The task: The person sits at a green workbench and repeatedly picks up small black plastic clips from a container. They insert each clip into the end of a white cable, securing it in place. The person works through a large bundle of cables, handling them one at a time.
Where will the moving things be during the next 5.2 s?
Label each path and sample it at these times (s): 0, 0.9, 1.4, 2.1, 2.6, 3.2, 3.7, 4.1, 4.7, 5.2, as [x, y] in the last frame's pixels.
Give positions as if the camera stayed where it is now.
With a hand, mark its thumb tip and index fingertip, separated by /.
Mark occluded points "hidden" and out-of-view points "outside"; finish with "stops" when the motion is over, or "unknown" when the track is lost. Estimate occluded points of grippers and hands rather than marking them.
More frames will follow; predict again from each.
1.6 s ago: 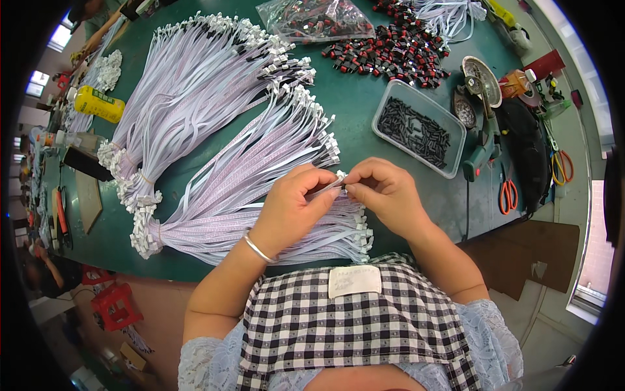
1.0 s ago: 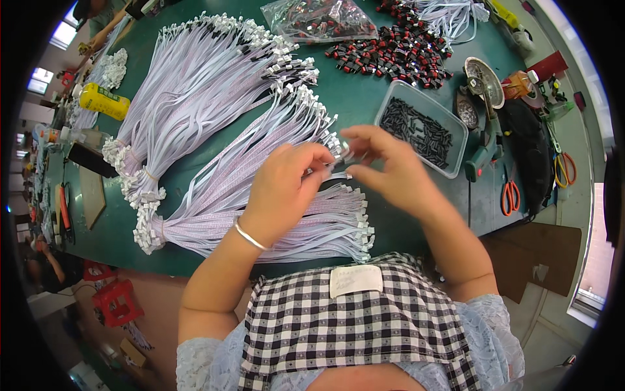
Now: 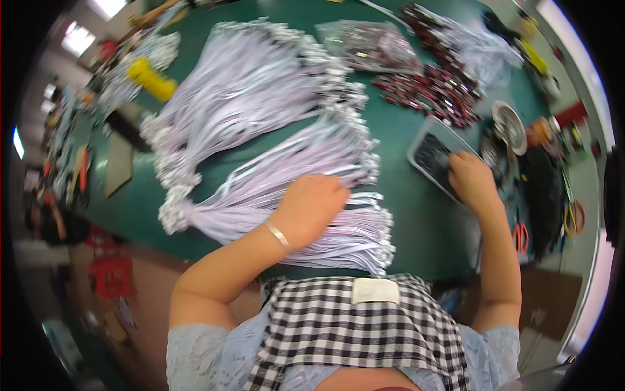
white flat cable with connector: [359, 201] [375, 202] [379, 211] [374, 210] [367, 214] [367, 217] [368, 212] [361, 215] [365, 182] hidden
left hand: [337, 207]/[341, 199] [372, 209]/[365, 198] [369, 221]/[366, 205] [364, 217]/[365, 213] [361, 216]/[362, 212] [361, 217]/[361, 214] [364, 220]/[369, 204] [354, 220]/[361, 202] [348, 183]/[350, 180] [358, 217]/[364, 207]
right hand: [454, 173]/[454, 167] [387, 208]/[382, 197] [381, 211]/[377, 206] [398, 213]/[395, 205] [380, 209]/[377, 200] [378, 212]/[375, 204] [380, 216]/[376, 210] [373, 220]/[367, 213] [453, 181]/[455, 170] [456, 173]/[456, 170]

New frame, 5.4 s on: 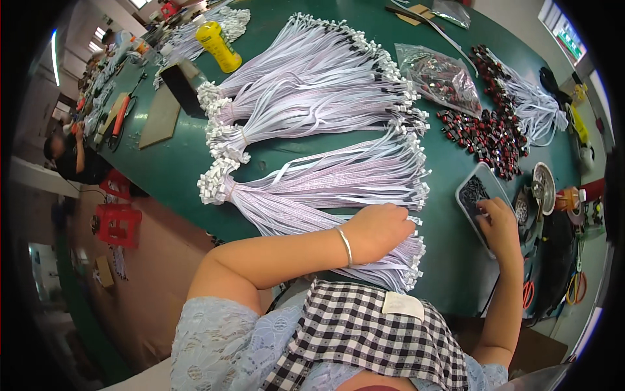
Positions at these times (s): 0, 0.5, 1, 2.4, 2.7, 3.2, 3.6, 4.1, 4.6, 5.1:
white flat cable with connector: [414, 220] [416, 224] [419, 229] [402, 222] [402, 222] [401, 226] [396, 231] [406, 218] hidden hidden
left hand: [395, 238]/[404, 231] [411, 236]/[413, 233] [411, 234]/[415, 224] [399, 229]/[402, 223] [399, 228]/[402, 223] [390, 232]/[394, 225] [385, 236]/[396, 217] [390, 225]/[396, 214] [385, 240]/[390, 233] [397, 243]/[402, 238]
right hand: [483, 215]/[484, 211] [481, 214]/[481, 208] [492, 217]/[494, 213] [411, 235]/[415, 230] [410, 235]/[414, 230] [408, 236]/[410, 229] [401, 239]/[405, 222] [467, 216]/[470, 204] [485, 214]/[484, 210] [443, 256]/[444, 245]

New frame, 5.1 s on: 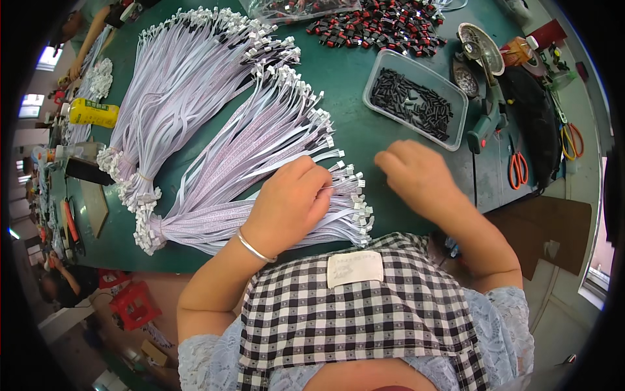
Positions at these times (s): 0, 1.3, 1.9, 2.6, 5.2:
white flat cable with connector: hidden [339, 170] [338, 168] [328, 177] hidden
left hand: [325, 191]/[327, 183] [336, 180]/[336, 173] [334, 179]/[335, 174] [318, 190]/[322, 171] [305, 158]/[306, 154]
right hand: [393, 174]/[385, 163] [358, 173]/[355, 166] [354, 172]/[351, 166] [344, 179]/[342, 154] unknown

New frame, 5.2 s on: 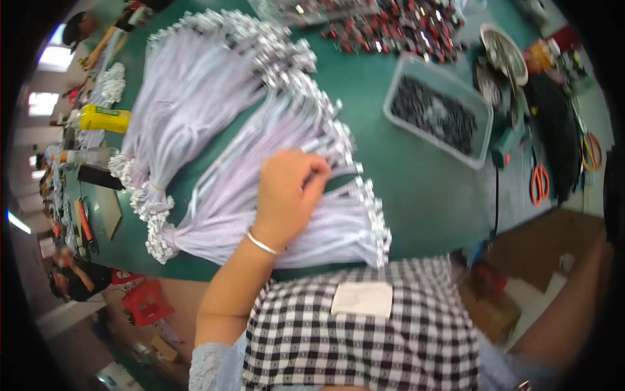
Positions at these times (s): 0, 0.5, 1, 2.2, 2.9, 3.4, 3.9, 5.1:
small black plastic clip: hidden hidden hidden hidden hidden [367, 161] [359, 164] [354, 176]
left hand: [322, 173]/[322, 169] [327, 176]/[328, 174] [330, 172]/[334, 169] [326, 189]/[325, 183] [335, 178]/[340, 170] [346, 184]/[345, 177] [343, 185]/[339, 181] [342, 186]/[340, 180]

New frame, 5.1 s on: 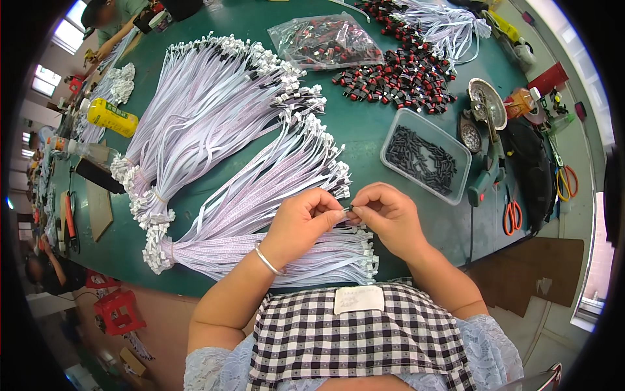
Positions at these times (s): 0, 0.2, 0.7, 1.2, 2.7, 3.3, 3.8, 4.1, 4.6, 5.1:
white flat cable with connector: [346, 211] [345, 211] [343, 216] [336, 219] [343, 201] [343, 201] [343, 201] hidden hidden hidden
white flat cable with connector: hidden hidden hidden hidden hidden hidden hidden [351, 216] [342, 230] [340, 231]
small black plastic clip: hidden hidden hidden hidden hidden hidden hidden hidden [360, 226] [346, 222]
left hand: [339, 216]/[337, 212] [339, 218]/[336, 213] [340, 221]/[335, 217] [331, 232]/[331, 206] [324, 218]/[324, 213] [311, 209]/[310, 203] [331, 228]/[331, 221] [337, 232]/[337, 225] [331, 237]/[332, 231] [330, 231]/[332, 228]
right hand: [356, 209]/[355, 206] [355, 213]/[355, 208] [353, 217]/[352, 210] [348, 218]/[339, 201] [429, 159]/[430, 153] [437, 162]/[441, 158] [437, 177]/[437, 171] [416, 214]/[410, 206] [365, 227]/[364, 221] [352, 226]/[351, 219]

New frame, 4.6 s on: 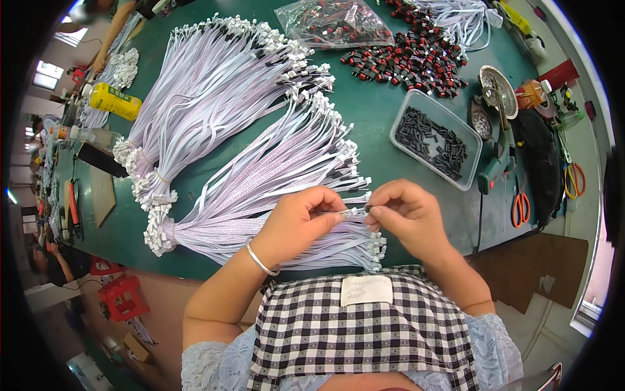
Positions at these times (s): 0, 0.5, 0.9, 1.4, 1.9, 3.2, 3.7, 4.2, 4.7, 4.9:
white flat cable with connector: [349, 212] [347, 213] [348, 214] [348, 211] [347, 211] [352, 181] hidden hidden hidden hidden
white flat cable with connector: hidden hidden hidden hidden hidden hidden [362, 195] [349, 201] [348, 195] [346, 191]
small black plastic clip: [368, 208] [354, 203] [353, 205] [351, 206] [349, 206] hidden hidden hidden hidden hidden
left hand: [338, 219]/[338, 213] [337, 212]/[338, 209] [339, 214]/[337, 212] [338, 213]/[338, 210] [337, 216]/[342, 204] [332, 197]/[337, 189] [348, 205]/[350, 198] [341, 210]/[343, 198] [344, 204]/[345, 196] [343, 203]/[342, 195]
right hand: [373, 209]/[372, 203] [359, 208]/[359, 201] [359, 209]/[359, 203] [357, 207]/[360, 203] [357, 212]/[357, 206] [440, 156]/[440, 148] [443, 142]/[439, 138] [436, 152]/[434, 144] [413, 180]/[411, 175] [386, 180]/[386, 180]

